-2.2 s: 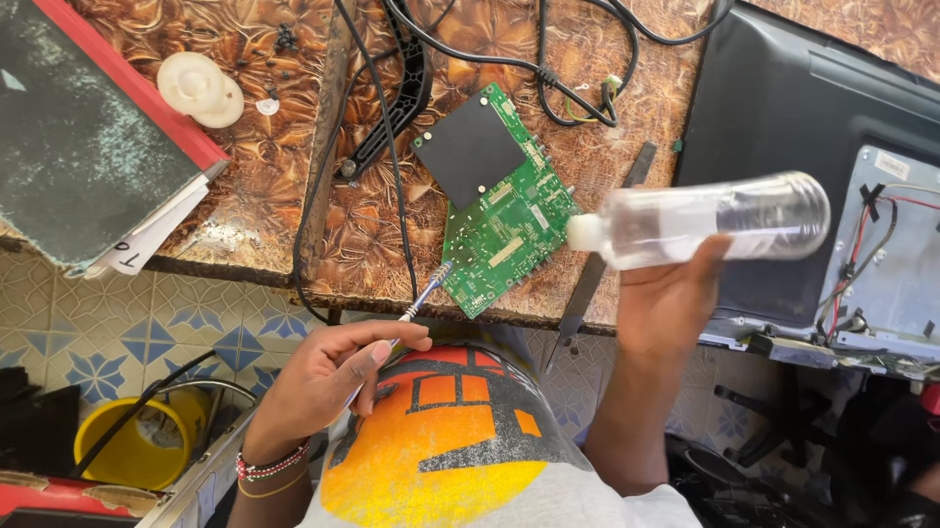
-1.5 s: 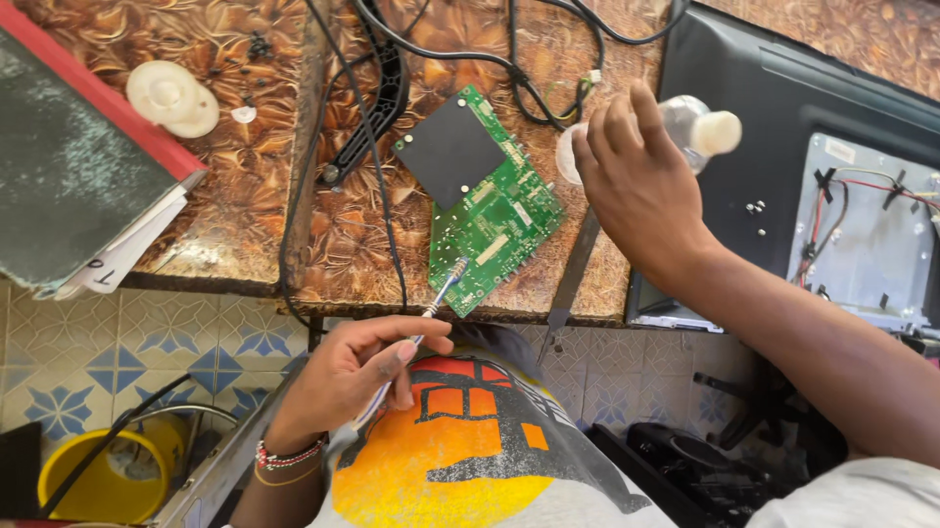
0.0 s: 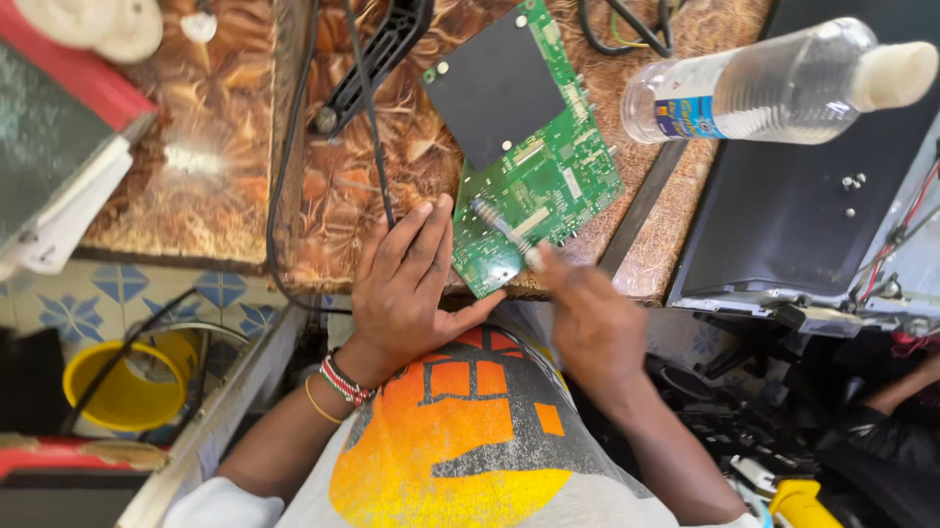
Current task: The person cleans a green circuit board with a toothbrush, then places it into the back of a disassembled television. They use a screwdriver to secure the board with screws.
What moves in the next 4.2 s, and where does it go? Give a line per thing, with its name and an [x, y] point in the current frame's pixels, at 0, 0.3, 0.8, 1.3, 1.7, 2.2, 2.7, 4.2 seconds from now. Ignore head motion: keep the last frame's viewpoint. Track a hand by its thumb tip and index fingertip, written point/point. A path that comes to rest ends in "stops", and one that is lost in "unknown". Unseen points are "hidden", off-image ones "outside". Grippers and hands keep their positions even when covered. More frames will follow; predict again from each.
blue and white toothbrush: [532, 254] [542, 248] [554, 259] [536, 218] [538, 223] [602, 254] [554, 263] [605, 259]
right hand: [563, 278]/[543, 254] [558, 275]/[545, 257] [560, 285]/[552, 264] [541, 253]/[527, 221] [544, 256]/[529, 225] [605, 283]/[606, 256] [550, 287]/[546, 274] [598, 284]/[600, 254]

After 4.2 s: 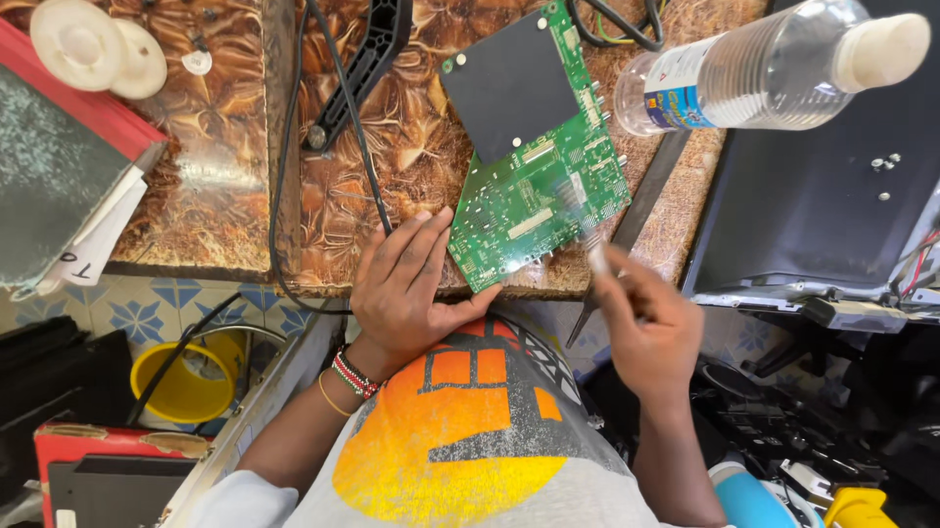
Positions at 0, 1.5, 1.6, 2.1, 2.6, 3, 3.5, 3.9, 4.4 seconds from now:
green circuit board: [535, 151] [535, 151] [535, 151] [521, 194] [508, 248] [642, 348] [658, 350] [649, 319] [595, 307]
blue and white toothbrush: [596, 257] [806, 245] [759, 235] [701, 205] stops
left hand: [500, 281]/[452, 233] [507, 284]/[456, 232] [504, 290]/[452, 235] [498, 352]/[447, 276] [418, 488]/[359, 353] outside/[375, 479] outside/[369, 485] outside/[366, 441] [350, 348]/[319, 328]
right hand: [596, 281]/[598, 251] [785, 284]/[803, 258] [732, 270]/[771, 246] [611, 237]/[626, 193] [636, 302]/[626, 256] [750, 465]/[748, 392] [749, 443]/[755, 393] [733, 436]/[747, 369] [610, 329]/[618, 318]

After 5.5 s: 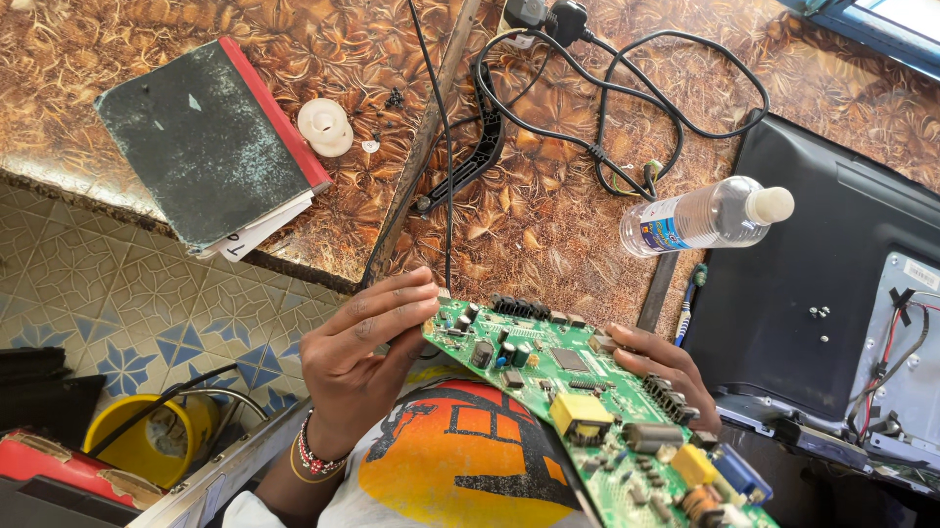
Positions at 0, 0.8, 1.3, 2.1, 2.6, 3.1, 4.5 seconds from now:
green circuit board: [587, 411] [567, 412] [535, 406] [477, 418] [483, 444] [757, 514] outside
left hand: [431, 325]/[433, 306] [421, 336]/[430, 327] [398, 332]/[419, 264] [308, 350]/[351, 273] [372, 349]/[400, 292] [733, 436]/[706, 352] [925, 456]/[895, 416]
right hand: [630, 431]/[623, 357] [629, 450]/[649, 377] [616, 415]/[630, 372] [574, 420]/[587, 394] [570, 444]/[582, 424] outside/[829, 507] outside

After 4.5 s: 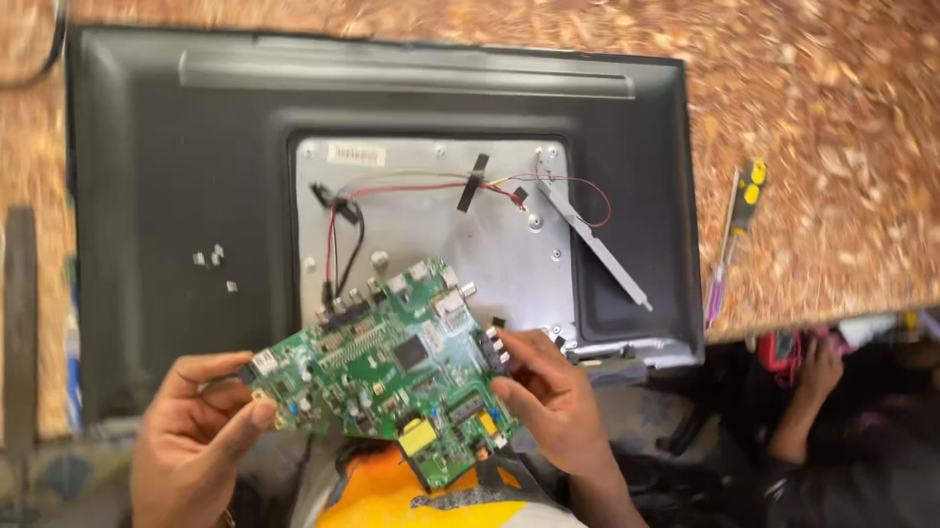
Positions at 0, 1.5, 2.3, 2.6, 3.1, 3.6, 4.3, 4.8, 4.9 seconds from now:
green circuit board: [397, 374] [480, 284] [463, 219] [433, 220] [480, 182] [447, 109] [454, 82] [537, 245] [547, 284]
left hand: [264, 407]/[245, 366] [325, 378]/[341, 311] [326, 286]/[314, 249] [311, 246]/[299, 201] [372, 163]/[404, 88] [257, 151]/[264, 59] [291, 198]/[311, 163] [427, 418]/[471, 346] [412, 443]/[440, 320]
right hand: [498, 383]/[496, 332] [598, 268]/[608, 229] [589, 211]/[598, 144] [556, 249]/[569, 203] [572, 248]/[599, 189] [625, 224]/[616, 217] [626, 151]/[608, 118] [668, 103]/[623, 104] [644, 117]/[605, 116]

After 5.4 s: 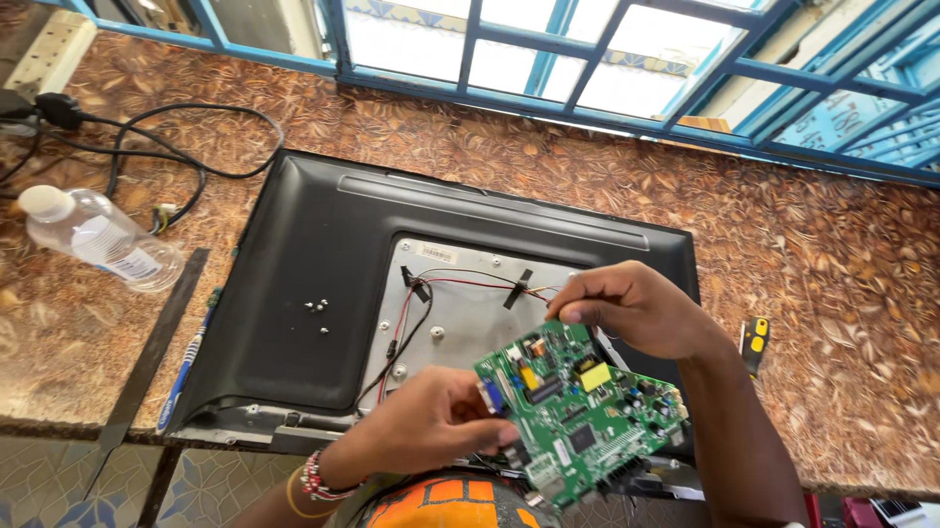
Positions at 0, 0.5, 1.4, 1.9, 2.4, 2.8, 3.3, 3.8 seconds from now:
green circuit board: [576, 411] [544, 384] [542, 326] [520, 341] [512, 354] [510, 357] stops
left hand: [517, 438]/[510, 432] [480, 406]/[497, 405] [449, 369]/[434, 329] [444, 371]/[435, 338] [437, 397]/[430, 349] [445, 422]/[431, 341] [460, 442]/[429, 347] [460, 430]/[428, 352]
right hand: [562, 314]/[546, 321] [650, 293]/[622, 295] [632, 331]/[626, 324] [589, 338]/[592, 328] [575, 355]/[586, 336] [572, 352]/[580, 345] [565, 355]/[575, 345] [564, 357]/[574, 343]

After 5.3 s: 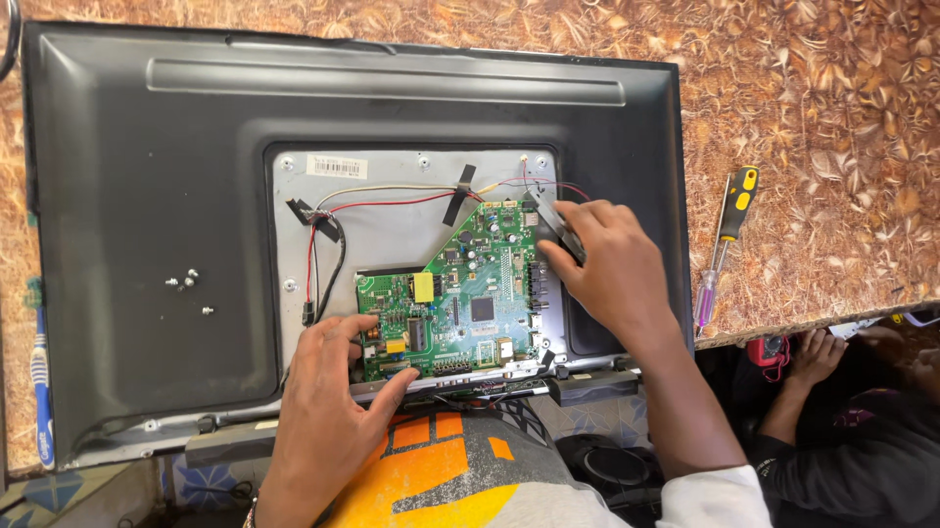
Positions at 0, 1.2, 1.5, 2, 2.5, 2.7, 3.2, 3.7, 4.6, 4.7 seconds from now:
long silver metal bracket: [567, 239] [596, 280] [596, 280] [596, 280] [579, 250] [575, 247] [588, 264] stops
right hand: [544, 246]/[560, 206] [464, 206]/[493, 178] [483, 190]/[489, 172] [487, 217]/[473, 175] [581, 292]/[588, 250] [585, 280]/[587, 256] [535, 297]/[546, 245] [533, 293]/[530, 263] [536, 303]/[531, 264] [536, 303]/[532, 264]

